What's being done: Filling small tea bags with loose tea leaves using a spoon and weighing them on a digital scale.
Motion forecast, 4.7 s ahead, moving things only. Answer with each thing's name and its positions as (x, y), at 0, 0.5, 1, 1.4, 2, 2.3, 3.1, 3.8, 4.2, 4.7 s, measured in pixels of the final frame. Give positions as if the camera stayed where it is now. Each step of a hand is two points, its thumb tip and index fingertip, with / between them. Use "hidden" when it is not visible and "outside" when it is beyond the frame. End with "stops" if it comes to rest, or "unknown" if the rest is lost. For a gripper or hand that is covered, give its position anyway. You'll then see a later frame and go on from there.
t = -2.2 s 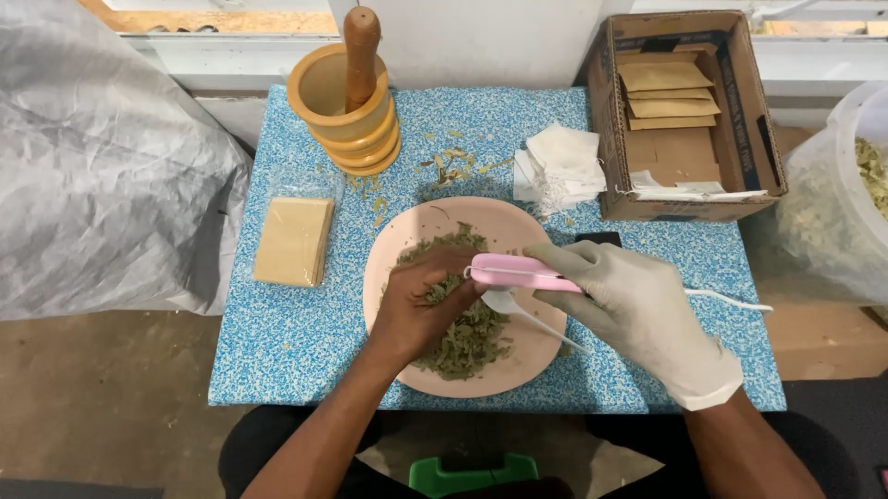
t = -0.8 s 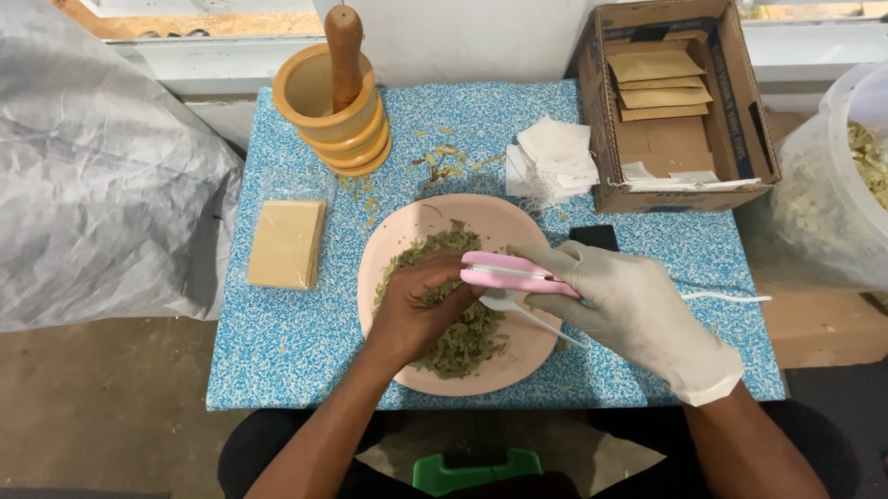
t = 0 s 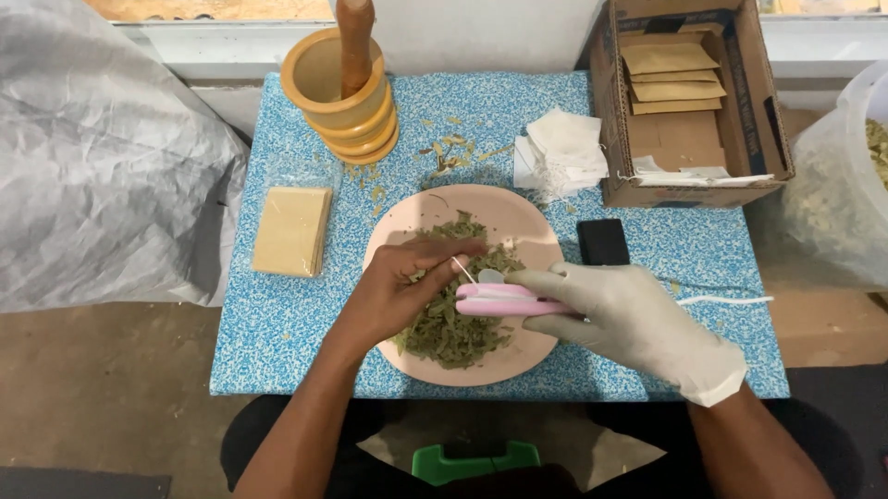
pink mini heat sealer: (524, 302) (546, 266) (544, 264) (541, 269) (538, 272) (536, 270) (544, 277) (559, 280) (563, 280) (638, 250)
white tea bag: (486, 288) (512, 254) (504, 277) (508, 284) (505, 289) (502, 289) (508, 292) (522, 298) (520, 297) (495, 261)
left hand: (463, 265)/(483, 253) (466, 268)/(496, 259) (492, 276)/(508, 273) (494, 282)/(507, 268) (495, 284)/(506, 271) (492, 280)/(505, 277) (498, 283)/(507, 268) (517, 287)/(518, 270) (518, 283)/(519, 270) (485, 262)/(493, 257)
right hand: (531, 325)/(513, 277) (551, 289)/(530, 245) (543, 287)/(527, 248) (540, 294)/(523, 247) (537, 293)/(520, 253) (535, 292)/(514, 250) (537, 297)/(535, 253) (551, 299)/(551, 252) (551, 308)/(549, 252) (633, 278)/(631, 216)

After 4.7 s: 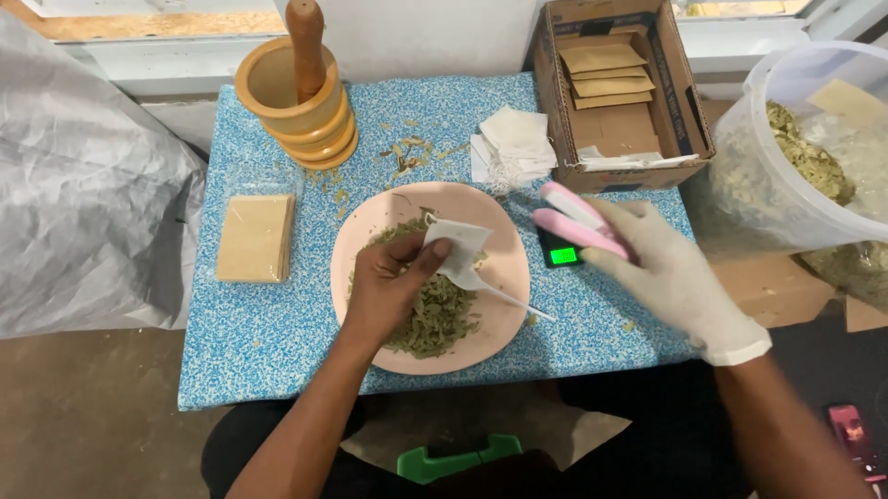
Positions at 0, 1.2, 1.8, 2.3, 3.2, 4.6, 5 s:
pink mini heat sealer: (586, 227) (634, 236) (643, 243) stops
white tea bag: (455, 247) (436, 231) (464, 275) (451, 262) (591, 120) (592, 155) (582, 148)
left hand: (444, 247)/(454, 244) (430, 238)/(438, 241) (470, 282)/(481, 283) (464, 272)/(477, 272) (428, 232)/(442, 213) (415, 232)/(435, 216) (419, 236)/(433, 225)
right hand: (582, 253)/(577, 197) (626, 262)/(649, 223) (467, 280)/(437, 225) (477, 269)/(463, 214) (627, 131)/(618, 123) (578, 133)/(588, 159) (601, 115)/(608, 126)

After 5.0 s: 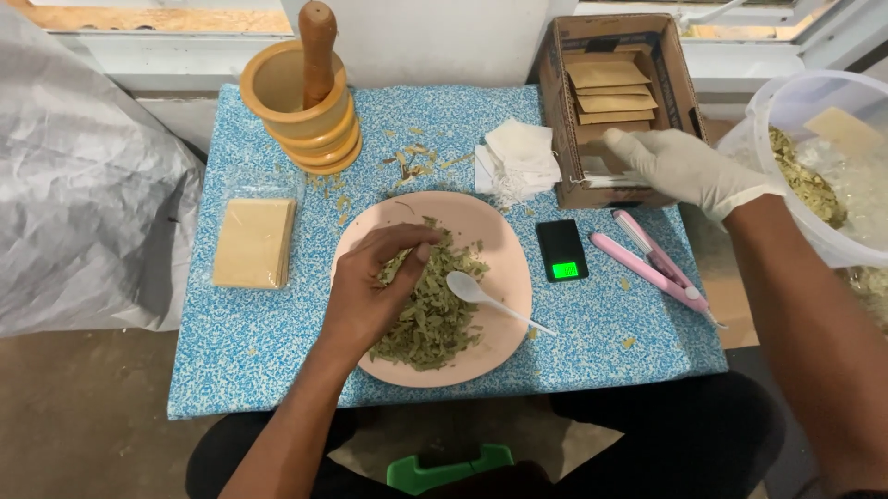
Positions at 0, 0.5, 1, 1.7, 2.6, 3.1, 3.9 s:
white tea bag: hidden hidden (514, 142) (522, 153) (459, 302) (463, 284) (450, 284)
left hand: (427, 249)/(441, 238) (407, 242)/(424, 235) (397, 244)/(415, 234) (415, 253)/(412, 217) (459, 298)/(462, 294) (456, 273)/(457, 273) (463, 299)/(467, 255)
right hand: (609, 134)/(613, 142) (577, 142)/(560, 130) (542, 171)/(525, 142) (540, 162)/(521, 106) (482, 280)/(451, 234) (491, 270)/(474, 254) (485, 287)/(462, 276)

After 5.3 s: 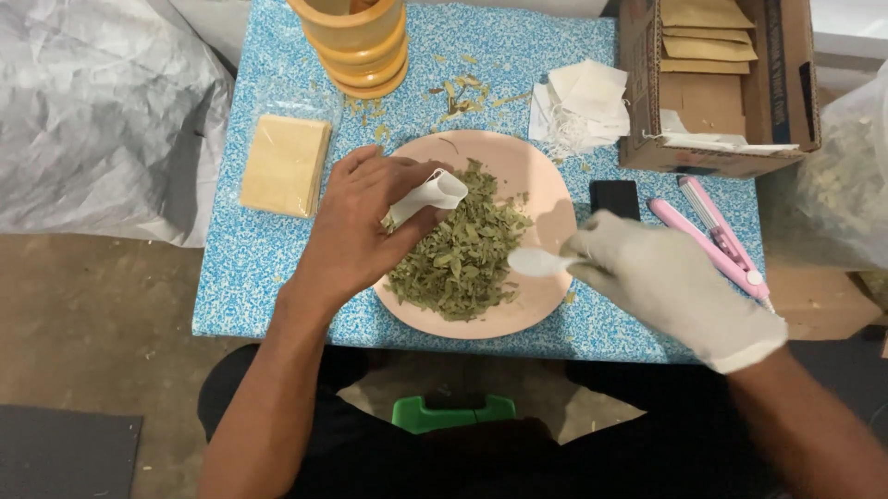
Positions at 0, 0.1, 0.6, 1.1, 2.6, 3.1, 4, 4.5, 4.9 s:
white tea bag: (427, 195) (428, 196) (421, 196) (424, 197) (407, 194) (403, 193) (418, 190) stops
white plastic spoon: (552, 262) (559, 284) (521, 282) (506, 275) (528, 262) (528, 262) (528, 268) (551, 256) (546, 263)
left hand: (439, 214)/(436, 170) (438, 213)/(438, 170) (436, 214)/(438, 168) (437, 215)/(439, 169) (420, 209)/(420, 166) (417, 212)/(416, 165) (438, 206)/(442, 161) (433, 214)/(432, 165) (434, 212)/(433, 165)
right hand: (573, 272)/(575, 260) (576, 290)/(584, 292) (535, 289)/(522, 270) (502, 295)/(504, 268) (503, 110)/(517, 125) (476, 92)/(483, 100) (539, 268)/(551, 262) (562, 256)/(581, 252) (557, 260)/(568, 257)

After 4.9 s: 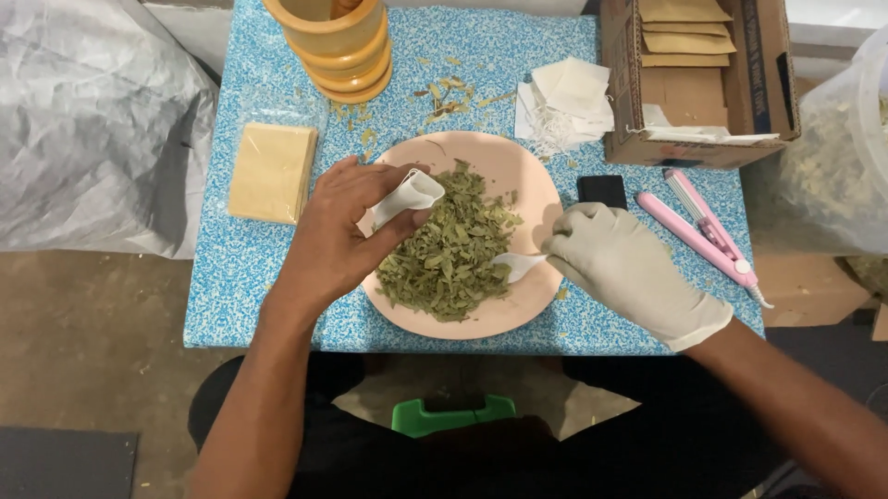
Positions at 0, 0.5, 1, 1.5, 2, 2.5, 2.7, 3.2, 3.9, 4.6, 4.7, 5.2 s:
white tea bag: (407, 197) (409, 197) (407, 197) (406, 199) (396, 199) (394, 196) (399, 197) (400, 198) (455, 238) (467, 250) (467, 252) (461, 246)
white plastic spoon: (534, 261) (526, 263) (526, 263) (526, 263) (526, 263) (526, 263) (526, 263) (540, 266) (573, 218) (542, 222) (535, 225) (518, 231)
left hand: (422, 215)/(419, 168) (423, 218)/(420, 171) (419, 218)/(416, 170) (423, 216)/(418, 170) (412, 219)/(408, 175) (410, 217)/(402, 174) (414, 216)/(406, 174) (418, 216)/(417, 172) (464, 257)/(473, 211) (477, 271)/(485, 223) (477, 270)/(484, 225) (475, 266)/(486, 214)
right hand: (548, 257)/(558, 254) (505, 277)/(507, 265) (501, 278)/(501, 268) (515, 237)/(512, 238) (481, 93)/(480, 107) (501, 106)/(537, 129) (535, 225)/(538, 227) (546, 253)/(558, 262) (603, 215)/(595, 204) (610, 190)/(600, 207) (607, 188)/(597, 216) (565, 207)/(613, 252)

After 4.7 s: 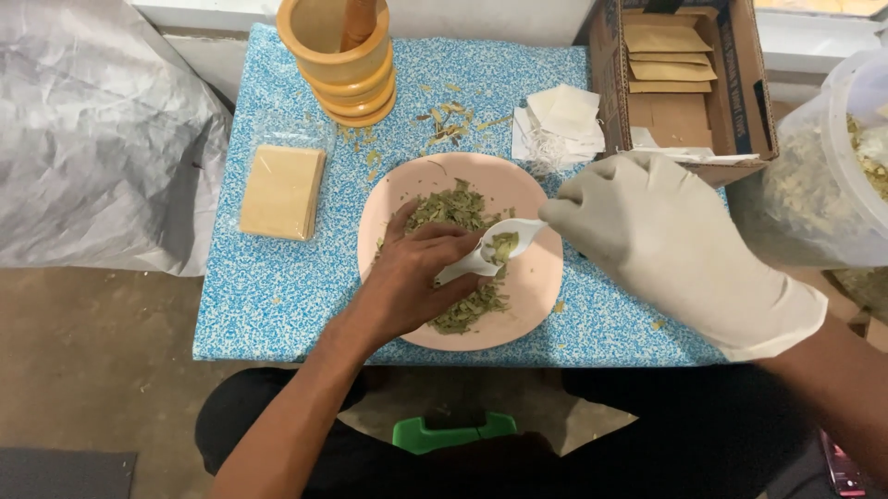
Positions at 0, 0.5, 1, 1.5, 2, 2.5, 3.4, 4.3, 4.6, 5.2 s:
white tea bag: (469, 263) (463, 258) (453, 241) (440, 226) (442, 233) (463, 255) (468, 264) (457, 248) (462, 249) (457, 244)
white plastic spoon: (531, 227) (518, 230) (547, 200) (545, 254) (529, 251) (558, 230) (510, 231) (548, 212) (549, 228) (542, 198)
left hand: (478, 281)/(485, 238) (477, 277)/(487, 227) (467, 260)/(473, 208) (457, 242)/(461, 185) (460, 251)/(458, 199) (472, 279)/(483, 216) (483, 282)/(490, 216) (470, 266)/(470, 192) (474, 269)/(476, 195) (471, 260)/(465, 187)
right hand: (599, 202)/(590, 227) (561, 220)/(606, 261) (610, 183)/(619, 214) (563, 251)/(575, 250) (540, 250)/(544, 248) (587, 232)/(574, 219) (608, 186)/(580, 229) (584, 199)/(593, 198) (579, 222)/(590, 216) (577, 194)/(578, 180)

